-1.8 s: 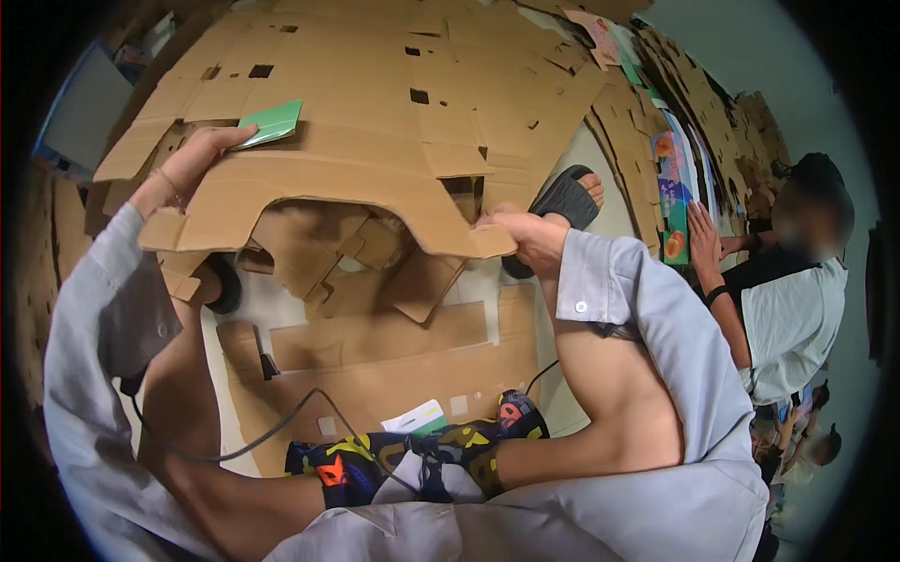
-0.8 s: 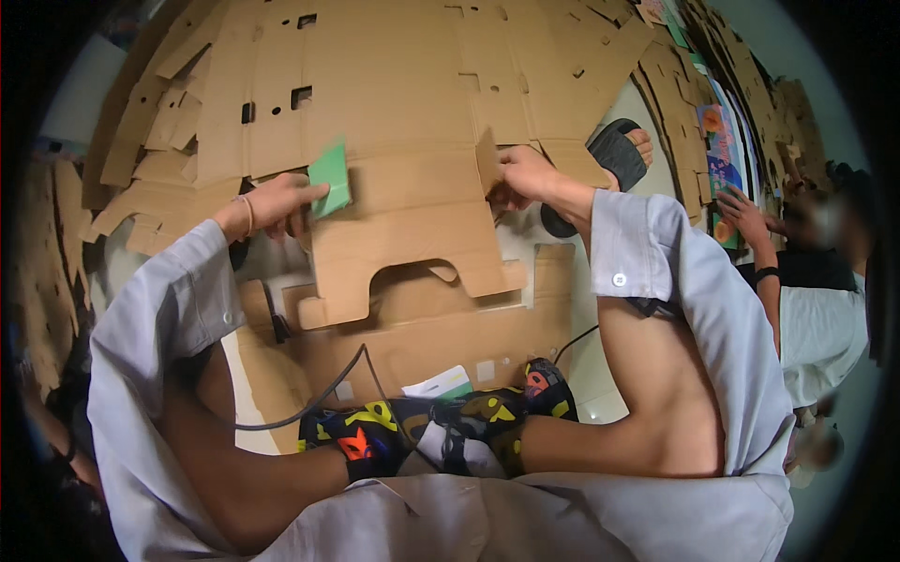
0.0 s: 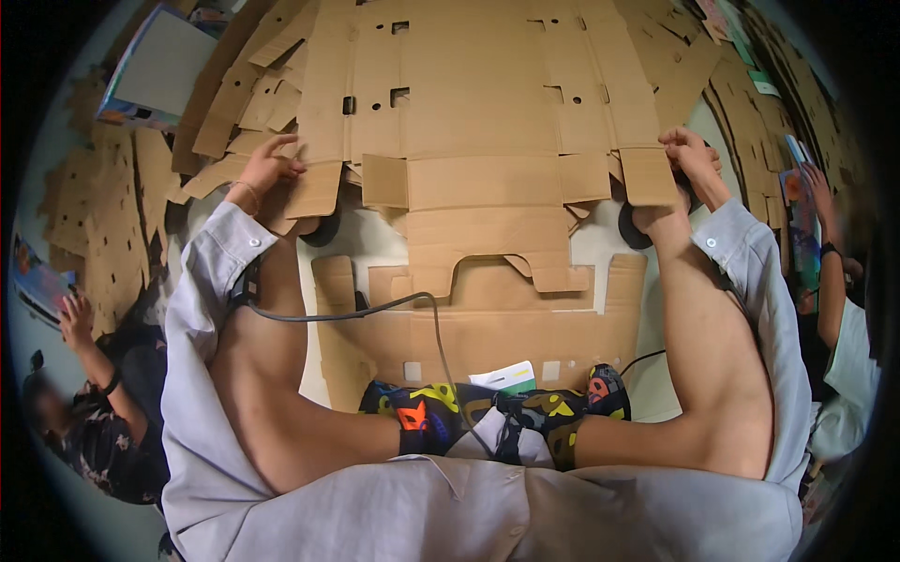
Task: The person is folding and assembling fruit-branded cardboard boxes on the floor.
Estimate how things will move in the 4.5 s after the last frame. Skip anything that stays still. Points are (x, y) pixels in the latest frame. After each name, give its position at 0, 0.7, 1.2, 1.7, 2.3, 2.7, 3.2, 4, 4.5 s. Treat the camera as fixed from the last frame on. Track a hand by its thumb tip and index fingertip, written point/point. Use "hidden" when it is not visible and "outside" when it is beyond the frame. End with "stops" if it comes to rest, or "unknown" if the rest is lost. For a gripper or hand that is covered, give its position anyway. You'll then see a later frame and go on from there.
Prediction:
peach-printed cardboard box blank: (478, 84) (477, 76) (470, 69) (489, 112) (483, 105) (487, 101) (479, 108) (462, 106) (476, 114)
left hand: (286, 172)/(298, 137) (310, 148)/(303, 127) (341, 125)/(330, 117) (429, 194)/(404, 178) (403, 138)/(367, 108) (400, 133)/(381, 130) (401, 135)/(384, 131) (414, 130)/(389, 130) (446, 177)/(395, 135)
right hand: (662, 143)/(659, 136) (660, 137)/(670, 119) (607, 140)/(622, 126) (568, 191)/(587, 172) (536, 179)/(566, 141) (535, 171)/(565, 120) (573, 139)/(595, 134) (490, 164)/(533, 153) (496, 167)/(538, 152)

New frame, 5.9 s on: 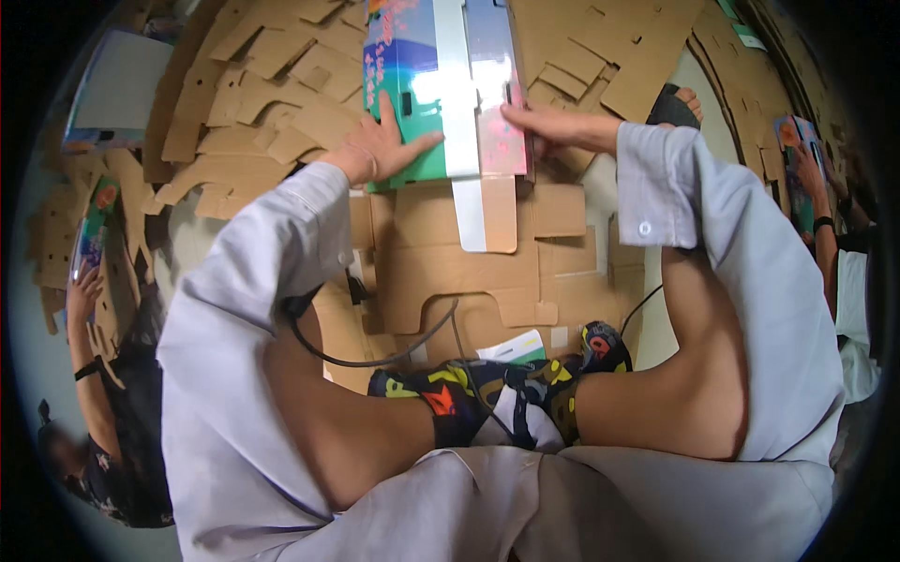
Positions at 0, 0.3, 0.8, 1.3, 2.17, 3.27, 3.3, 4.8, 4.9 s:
peach-printed cardboard box blank: (450, 77) (459, 98) (454, 104) (450, 75) (444, 57) outside outside hidden hidden
left hand: (439, 140)/(377, 99) (438, 142)/(379, 95) (432, 133)/(375, 89) (396, 107)/(368, 74) (361, 82)/(359, 94) (313, 42)/(295, 55) (266, 29)/(260, 46) (368, 154)/(364, 119) (367, 155)/(365, 124)
right hand: (504, 117)/(508, 125) (487, 129)/(516, 118) (486, 115)/(507, 123) (511, 100)/(523, 124) (529, 98)/(530, 118) (558, 92)/(529, 114) (567, 83)/(531, 101) (503, 117)/(517, 110) (507, 109)/(523, 103)

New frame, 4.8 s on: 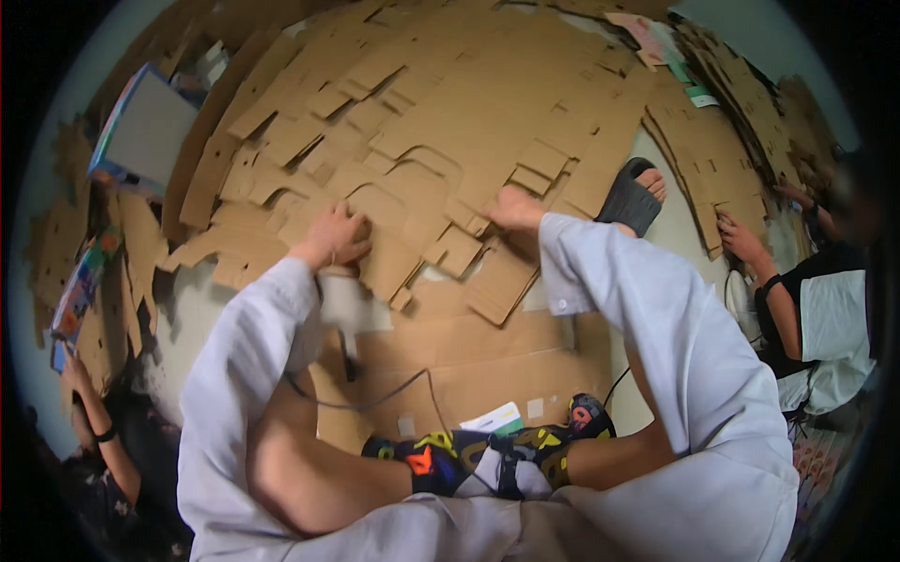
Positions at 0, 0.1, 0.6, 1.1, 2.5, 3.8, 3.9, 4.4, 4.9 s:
peach-printed cardboard box blank: (471, 119) (474, 105) (478, 124) (469, 149) (464, 189) (458, 194) (457, 195) (446, 184) (443, 162)
left hand: (363, 248)/(361, 216) (362, 248)/(362, 220) (296, 182)/(327, 192) (304, 186)/(325, 203) (423, 211)/(398, 191) (387, 219)/(369, 188) (381, 220)/(363, 185) (371, 212)/(356, 198) (321, 155)/(320, 151)
right hand: (480, 216)/(492, 209) (483, 209)/(498, 202) (468, 315)/(484, 322) (545, 245)/(550, 251) (506, 204)/(515, 165) (533, 220)/(530, 174) (528, 220)/(525, 174) (521, 212)/(517, 171) (559, 145)/(571, 116)

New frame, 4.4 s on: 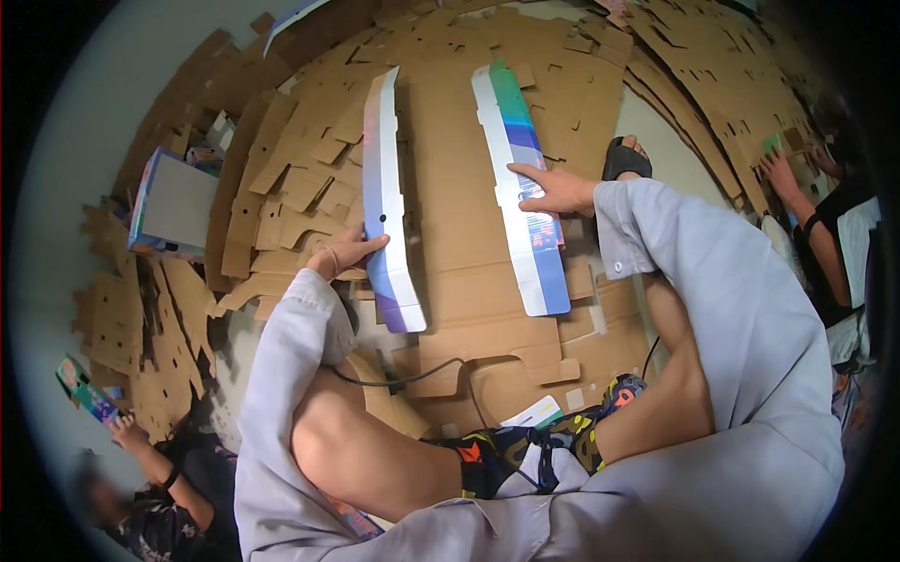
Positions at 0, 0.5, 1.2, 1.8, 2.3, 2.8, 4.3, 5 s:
peach-printed cardboard box blank: (450, 197) (434, 178) (446, 209) (457, 225) (470, 210) (469, 222) (366, 117) (324, 204)
left hand: (388, 237)/(376, 227) (326, 197)/(327, 193) (369, 206)/(406, 221) (374, 232)/(409, 244) (387, 216)/(406, 224) (419, 232)/(403, 231) (353, 218)/(389, 225) (313, 223)/(321, 219)
right hand: (524, 206)/(513, 168) (536, 133)/(545, 102) (534, 166)/(513, 207) (510, 212)/(520, 214) (534, 164)/(507, 187) (526, 180)/(508, 211) (506, 390)/(461, 361) (539, 264)/(529, 240)

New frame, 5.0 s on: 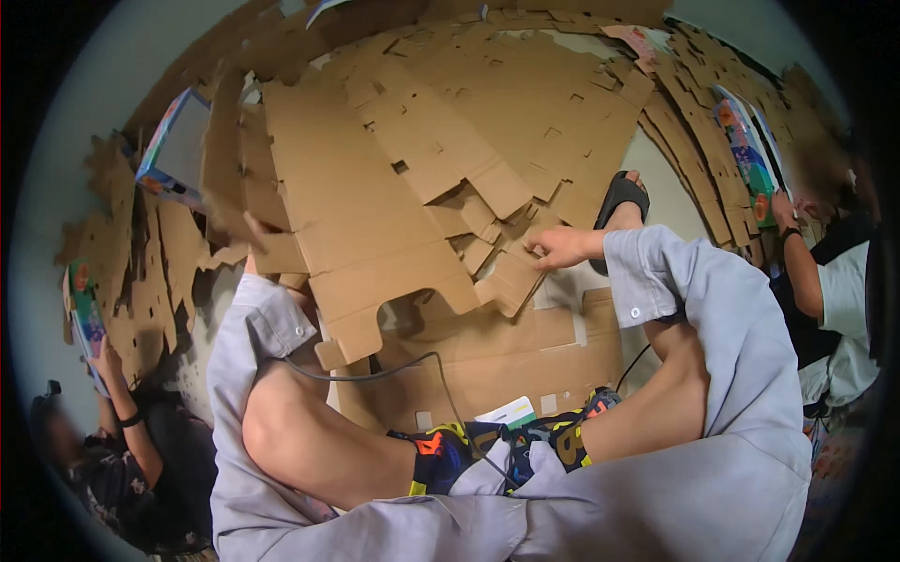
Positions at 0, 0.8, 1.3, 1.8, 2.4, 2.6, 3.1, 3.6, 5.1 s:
peach-printed cardboard box blank: (345, 176) (385, 120) (435, 143) (450, 145) (427, 147) (424, 143) (419, 127) (420, 137) (427, 132)
left hand: (332, 190)/(336, 191) (305, 169)/(292, 162) (360, 184)/(391, 207) (394, 210)/(391, 194) (375, 209)/(383, 214) (348, 197)/(373, 209) (357, 198)/(382, 203) (380, 222)/(390, 224) (369, 215)/(384, 217)
right hand: (534, 271)/(528, 249) (556, 247)/(552, 225) (533, 163)/(522, 178) (519, 197)/(521, 176) (525, 205)/(510, 190) (536, 210)/(514, 187) (527, 178)/(512, 173) (529, 204)/(532, 220) (512, 236)/(505, 211)

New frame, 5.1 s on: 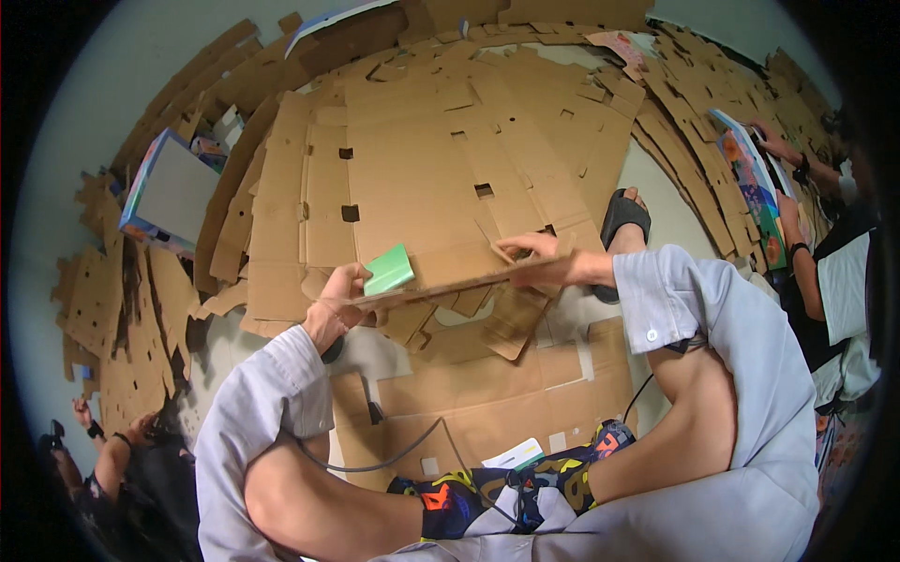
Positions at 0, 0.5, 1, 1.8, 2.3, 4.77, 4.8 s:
peach-printed cardboard box blank: (411, 169) (416, 166) (431, 151) (431, 145) (435, 153) (439, 185) (437, 182)
left hand: (357, 261)/(373, 261) (365, 267)/(379, 269) (357, 248)/(378, 258) (366, 234)/(382, 243) (367, 234)/(366, 253) (367, 303)/(364, 243) (363, 300)/(355, 240)
right hand: (509, 277)/(499, 248) (517, 268)/(499, 248) (514, 205)/(514, 218) (517, 200)/(518, 220) (523, 216)/(520, 224) (566, 275)/(563, 258) (568, 265)/(565, 247)

